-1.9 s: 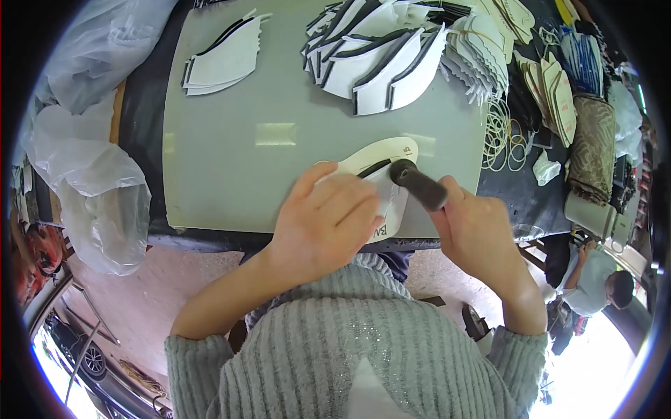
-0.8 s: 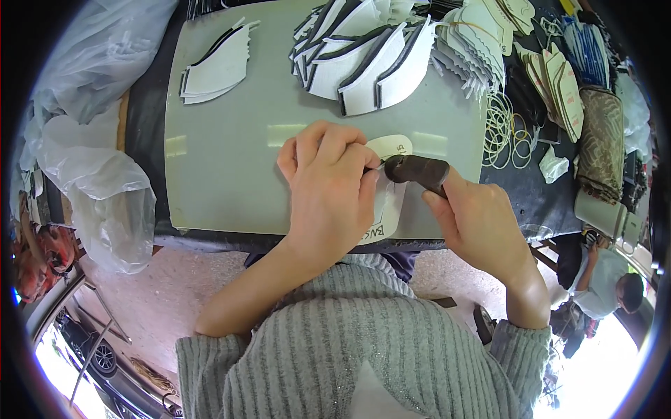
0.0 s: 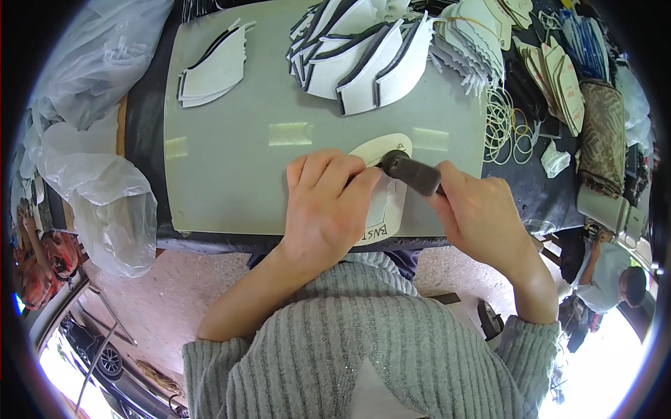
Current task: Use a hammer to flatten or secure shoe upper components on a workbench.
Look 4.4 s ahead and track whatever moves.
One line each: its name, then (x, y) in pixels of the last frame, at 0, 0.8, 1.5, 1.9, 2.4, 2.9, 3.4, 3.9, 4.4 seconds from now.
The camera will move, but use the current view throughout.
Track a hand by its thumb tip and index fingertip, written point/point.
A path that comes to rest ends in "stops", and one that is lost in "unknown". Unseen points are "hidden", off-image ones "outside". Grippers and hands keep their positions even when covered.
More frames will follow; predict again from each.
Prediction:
hammer with dark metal head and wooden handle: (415, 175) (417, 171) (417, 175) (411, 183) (411, 172) (403, 184) (406, 178) (396, 189) (385, 198)
white shoe upper piece with black edge: (380, 198) (380, 199) (377, 197) (377, 200) (372, 200) (368, 203) (369, 201) (368, 203) (365, 205)
left hand: (365, 186)/(376, 172) (359, 201)/(368, 178) (352, 197)/(360, 181) (354, 198)/(360, 182) (347, 205)/(353, 189) (343, 202)/(347, 188) (341, 208)/(348, 194) (340, 208)/(345, 191) (328, 216)/(336, 200)
right hand: (431, 193)/(451, 190) (425, 192)/(450, 189) (420, 196)/(443, 194) (417, 205)/(435, 196) (416, 198)/(438, 200) (408, 203)/(431, 201) (410, 201)/(433, 198) (409, 209)/(418, 195) (398, 214)/(422, 206)

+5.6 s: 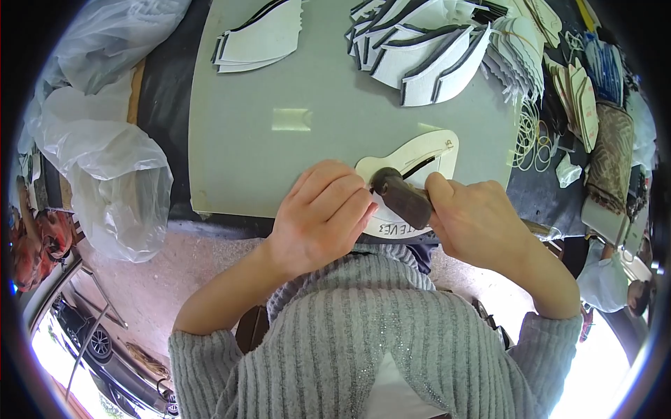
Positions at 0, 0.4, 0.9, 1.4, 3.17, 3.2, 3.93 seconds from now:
hammer with dark metal head and wooden handle: (405, 199) (402, 198) (489, 140) (450, 165) (457, 193) stops
cream template card with handwritten label: (407, 189) (407, 187) (403, 187) (404, 183) (417, 205) stops
white shoe upper piece with black edge: (409, 196) (406, 199) (403, 195) (404, 193) (411, 213) (411, 213) hidden
left hand: (364, 206)/(366, 195) (362, 204)/(357, 199) (359, 205)/(374, 187) (359, 203)/(371, 186) (397, 179)/(400, 171) stops
right hand: (418, 213)/(445, 204) (419, 209)/(441, 203) (468, 175)/(483, 172) (460, 185)/(475, 185) (455, 213)/(471, 209) stops

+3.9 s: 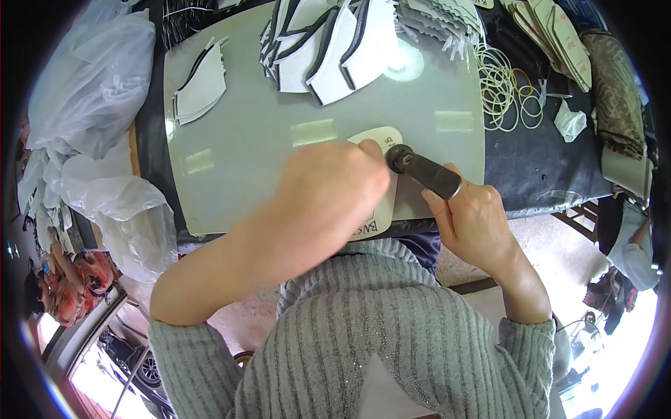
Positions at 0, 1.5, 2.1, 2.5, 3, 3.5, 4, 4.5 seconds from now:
hammer with dark metal head and wooden handle: (426, 173) (423, 175) (429, 176) (440, 178) (440, 180) (426, 175) (419, 173) (400, 175)
cream template card with handwritten label: (375, 199) (375, 199) (355, 185) stops
left hand: (350, 179)/(348, 170) (354, 166)/(341, 158) (341, 199)/(347, 176) (331, 212)/(348, 179) (338, 211)/(354, 176) (336, 209)/(360, 174) (331, 214)/(353, 175) (334, 209)/(352, 174)
right hand: (427, 195)/(445, 189) (430, 194)/(431, 176) (432, 196)/(443, 187) (442, 203)/(440, 186) (433, 201)/(441, 179) (439, 199)/(446, 186) (432, 198)/(445, 189) (417, 201)/(436, 189)

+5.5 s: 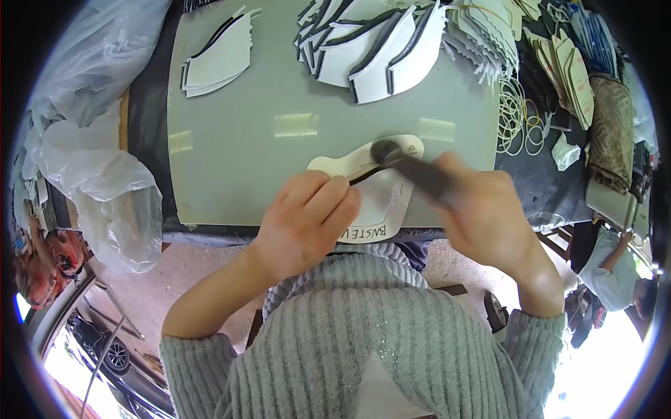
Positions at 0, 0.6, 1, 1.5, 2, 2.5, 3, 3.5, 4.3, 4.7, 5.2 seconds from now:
hammer with dark metal head and wooden handle: (417, 173) (476, 129) (439, 140) (471, 157) (419, 135) (431, 114) (430, 109) (431, 99) (434, 93) (454, 101) (461, 100)
white shoe upper piece with black edge: (372, 199) (365, 197) (372, 198) (373, 193) (366, 197) (368, 173) (372, 154) (258, 118) (375, 37) (410, 32) (401, 52)
left hand: (337, 214)/(351, 195) (344, 195)/(347, 188) (369, 165)/(364, 163) (356, 178)/(362, 175) (371, 198)/(347, 192) (369, 185)/(345, 183) (380, 178)/(354, 168) (240, 89)/(235, 106) (358, 26)/outside (402, 34)/(407, 11) (313, 147)/(304, 140)
right hand: (425, 191)/(446, 185) (458, 160)/(464, 173) (438, 155)/(431, 177) (451, 181)/(459, 179) (421, 164)/(437, 165) (430, 122)/(408, 140) (425, 117)/(409, 134) (426, 107)/(409, 125) (427, 97)/(407, 116) (447, 107)/(418, 115) (453, 106)/(426, 114)

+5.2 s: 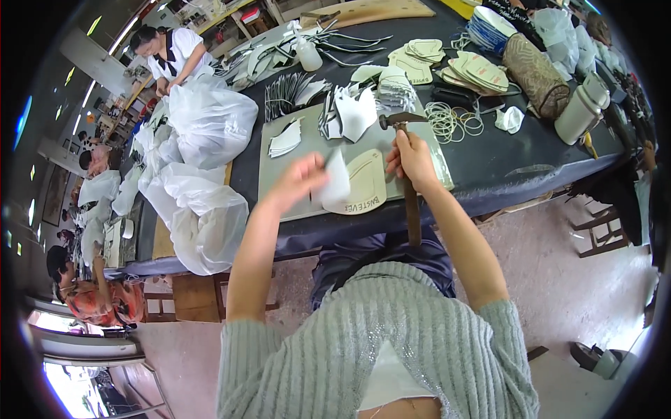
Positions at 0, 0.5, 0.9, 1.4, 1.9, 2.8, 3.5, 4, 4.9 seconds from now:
hammer with dark metal head and wooden handle: (402, 128) (386, 136) (386, 138) (385, 139) (385, 140) (372, 154) (372, 155) (393, 145) (397, 167)
white shoe upper piece with black edge: (334, 180) (343, 164) (361, 185) (358, 187) (359, 187) (354, 188) (356, 186) (364, 189) (371, 183)
left hand: (329, 165)/(326, 165) (338, 161)/(333, 154) (360, 184)/(350, 162) (354, 186)/(345, 165) (356, 187)/(349, 166) (342, 189)/(330, 171) (348, 204)/(339, 177) (371, 223)/(363, 199) (365, 189)/(363, 172)
right hand: (397, 132)/(391, 146) (386, 136)/(387, 155) (385, 143)/(385, 161) (382, 144)/(384, 163) (382, 144)/(384, 163) (372, 159)/(374, 176) (371, 161)/(374, 176) (397, 155)/(408, 154) (404, 173)/(411, 161)

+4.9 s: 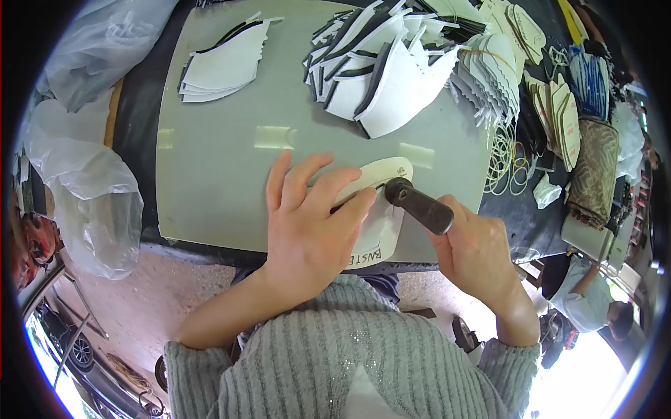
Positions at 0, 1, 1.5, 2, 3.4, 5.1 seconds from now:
hammer with dark metal head and wooden handle: (420, 206) (420, 198) (450, 197) (411, 195) (414, 195) hidden
left hand: (356, 215)/(365, 191) (369, 196)/(369, 186) (355, 208)/(368, 194) (360, 201)/(362, 191) (347, 225)/(356, 203) (342, 224)/(359, 201)
right hand: (427, 226)/(447, 222) (429, 217)/(451, 214) (439, 214)/(461, 213) (420, 217)/(446, 212) (416, 217)/(442, 218) unknown

